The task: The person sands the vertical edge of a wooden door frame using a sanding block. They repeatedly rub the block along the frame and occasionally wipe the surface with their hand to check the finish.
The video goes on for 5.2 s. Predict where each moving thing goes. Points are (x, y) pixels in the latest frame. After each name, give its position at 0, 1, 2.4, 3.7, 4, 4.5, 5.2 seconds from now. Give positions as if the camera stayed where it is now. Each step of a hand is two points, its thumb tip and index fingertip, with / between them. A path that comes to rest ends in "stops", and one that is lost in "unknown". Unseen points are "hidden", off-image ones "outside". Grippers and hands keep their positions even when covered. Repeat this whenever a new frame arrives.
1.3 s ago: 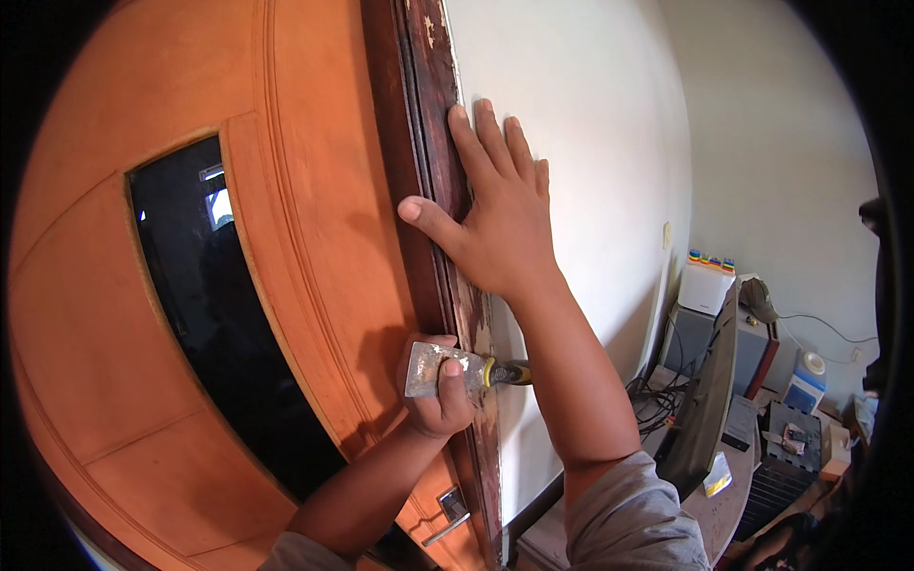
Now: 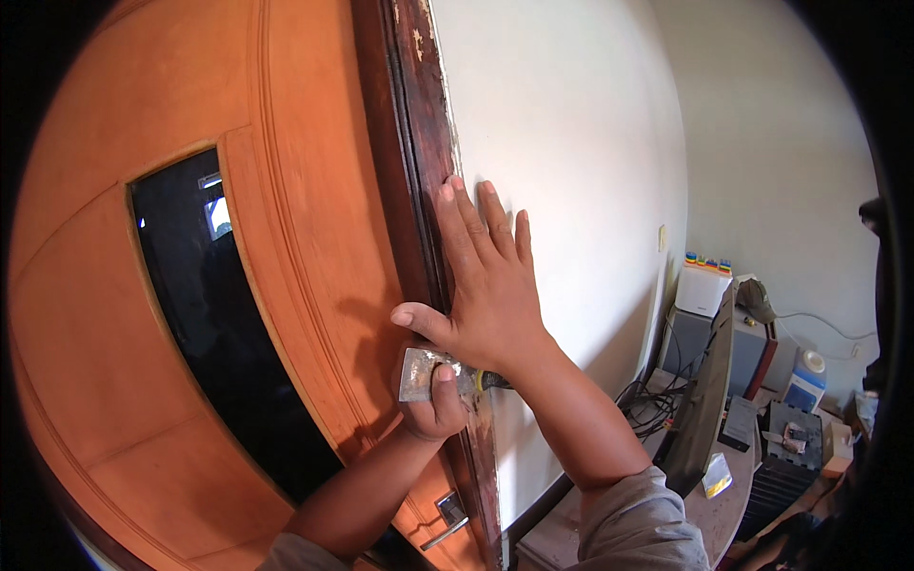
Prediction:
putty knife with yellow and gray handle: (463, 378) (465, 374) (466, 372) (462, 480) (468, 461) (461, 452) (424, 500)
folded sandpaper block: hidden hidden hidden (431, 499) (449, 489) (480, 484) (482, 487)
left hand: (445, 365)/(451, 350) (444, 368)/(444, 346) (443, 362)/(446, 347) (417, 433)/(440, 426) (406, 410)/(431, 410) (403, 414)/(430, 413) (457, 489)/(466, 471)
right hand: (385, 309)/(441, 183) (363, 255)/(427, 140) (410, 278)/(454, 177) (505, 466)/(490, 458) (467, 519)/(485, 476) (482, 497)/(489, 476) (504, 507)/(527, 472)

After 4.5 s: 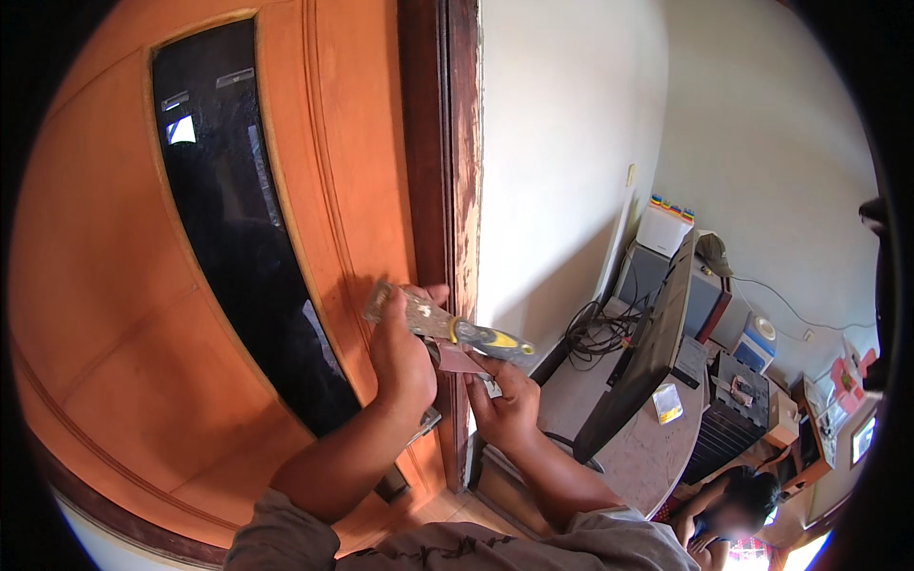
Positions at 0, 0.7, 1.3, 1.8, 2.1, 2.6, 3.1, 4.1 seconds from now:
putty knife with yellow and gray handle: (448, 328) (416, 376) (429, 410) (427, 413) (408, 397) (410, 403) (415, 406) (433, 424)
folded sandpaper block: (466, 363) (472, 360) (461, 369) (452, 373) (456, 380) (466, 385) (467, 390) (471, 383)
left hand: (394, 289)/(419, 290) (450, 360)/(455, 345) (425, 371)/(436, 362) (420, 377)/(430, 369) (427, 377)/(438, 372) (438, 386)/(449, 378) (438, 390)/(450, 386) (442, 399)/(453, 405)
right hand: (466, 378)/(472, 356) (492, 383)/(515, 346) (454, 412)/(489, 363) (450, 414)/(484, 379) (475, 395)/(492, 387) (500, 380)/(497, 375) (496, 386)/(497, 381) (496, 393)/(497, 366)

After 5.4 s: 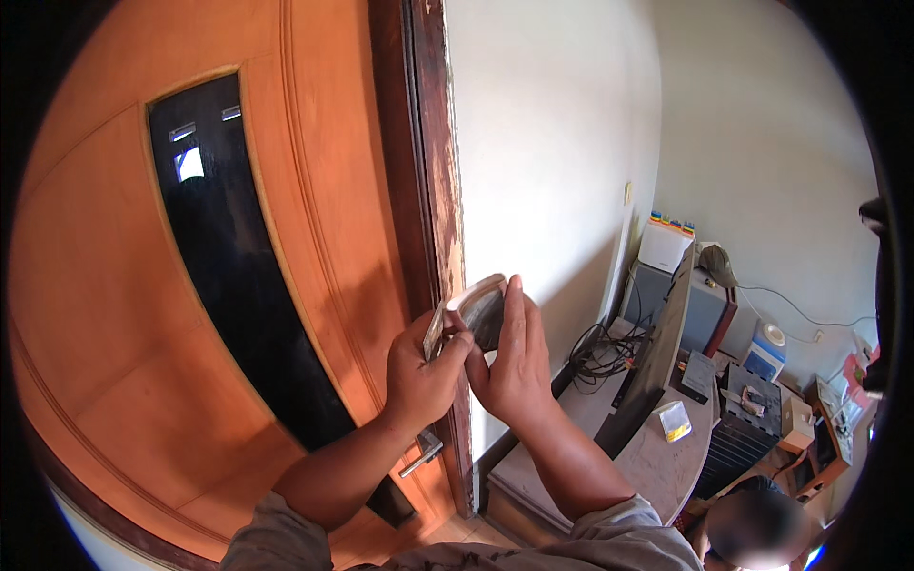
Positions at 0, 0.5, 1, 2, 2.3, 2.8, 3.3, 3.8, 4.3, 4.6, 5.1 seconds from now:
putty knife with yellow and gray handle: (436, 335) (415, 281) (430, 286) (434, 288) stops
folded sandpaper block: (480, 311) (462, 78) (455, 30) (463, 128) (451, 34) (457, 42) (455, 60) (452, 84) (465, 126) (453, 59) (455, 43)
left hand: (465, 329)/(466, 333) (437, 276)/(405, 241) (462, 284)/(409, 244) (463, 290)/(412, 245) (465, 290)/(413, 243) (465, 289)/(416, 243) (465, 287)/(415, 244) (466, 287)/(416, 244) (466, 288)/(415, 244) (468, 293)/(416, 249) (467, 286)/(416, 242)
right hand: (470, 339)/(520, 275) (443, 104)/(468, 60) (434, 64)/(451, 31) (439, 143)/(448, 95) (435, 71)/(446, 31) (438, 80)/(448, 41) (436, 93)/(443, 50) (435, 113)/(440, 68) (443, 151)/(450, 103) (438, 88)/(443, 47) (439, 77)/(445, 41)

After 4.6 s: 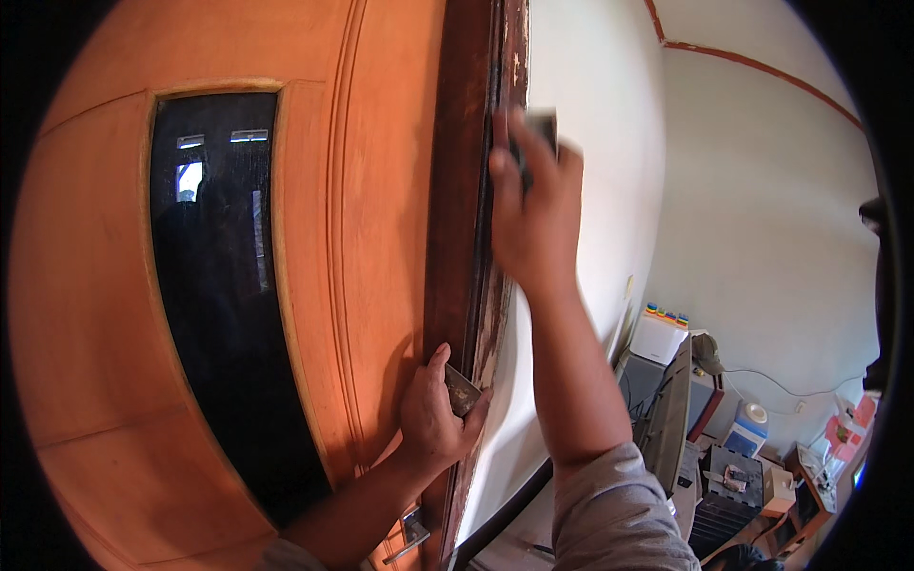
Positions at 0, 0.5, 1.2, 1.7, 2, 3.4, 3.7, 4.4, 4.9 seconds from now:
putty knife with yellow and gray handle: (461, 391) (463, 391) (467, 400) (463, 397) (457, 401) (432, 416) stops
folded sandpaper block: (524, 144) (527, 126) (516, 299) (516, 295) (513, 227) (499, 171) (505, 154) (505, 156) (507, 140)
left hand: (486, 397)/(439, 348) (488, 391)/(443, 343) (483, 401)/(448, 353) (480, 397)/(441, 354) (477, 400)/(438, 352) (462, 414)/(414, 376) stops
right hand: (499, 174)/(516, 128) (502, 161)/(516, 120) (484, 300)/(495, 251) (488, 294)/(498, 240) (481, 254)/(500, 208) (466, 214)/(484, 168) (471, 203)/(488, 162) (467, 196)/(488, 152) (477, 177)/(491, 140)

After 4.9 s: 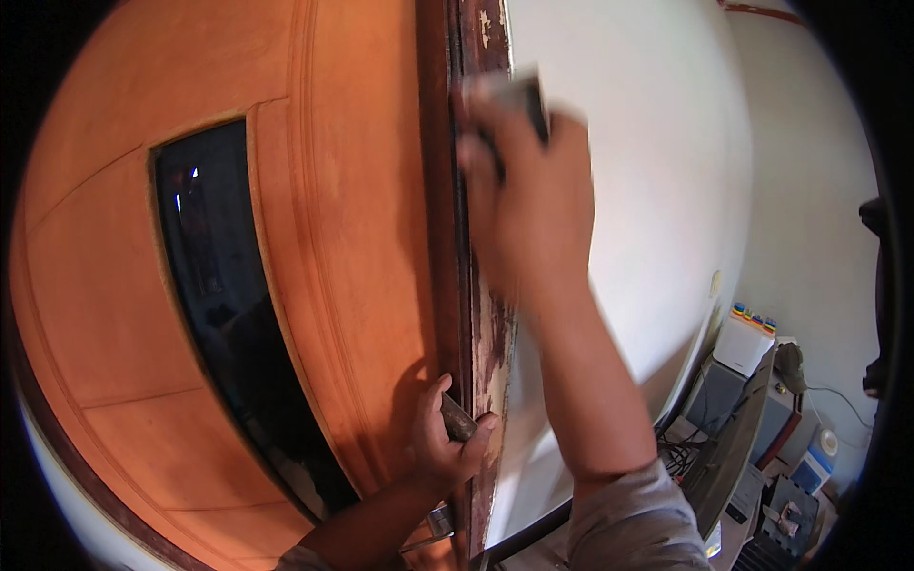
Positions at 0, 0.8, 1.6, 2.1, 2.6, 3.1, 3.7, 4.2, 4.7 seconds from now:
folded sandpaper block: (503, 114) (498, 149) (477, 228) (518, 259) (516, 265) (514, 310) (509, 341) (507, 308) (515, 288)
right hand: (474, 162)/(480, 116) (475, 194)/(474, 146) (464, 267)/(454, 217) (487, 282)/(492, 231) (485, 284)/(492, 234) (474, 323)/(483, 278) (470, 341)/(481, 302) (472, 320)/(489, 277) (478, 308)/(493, 267)

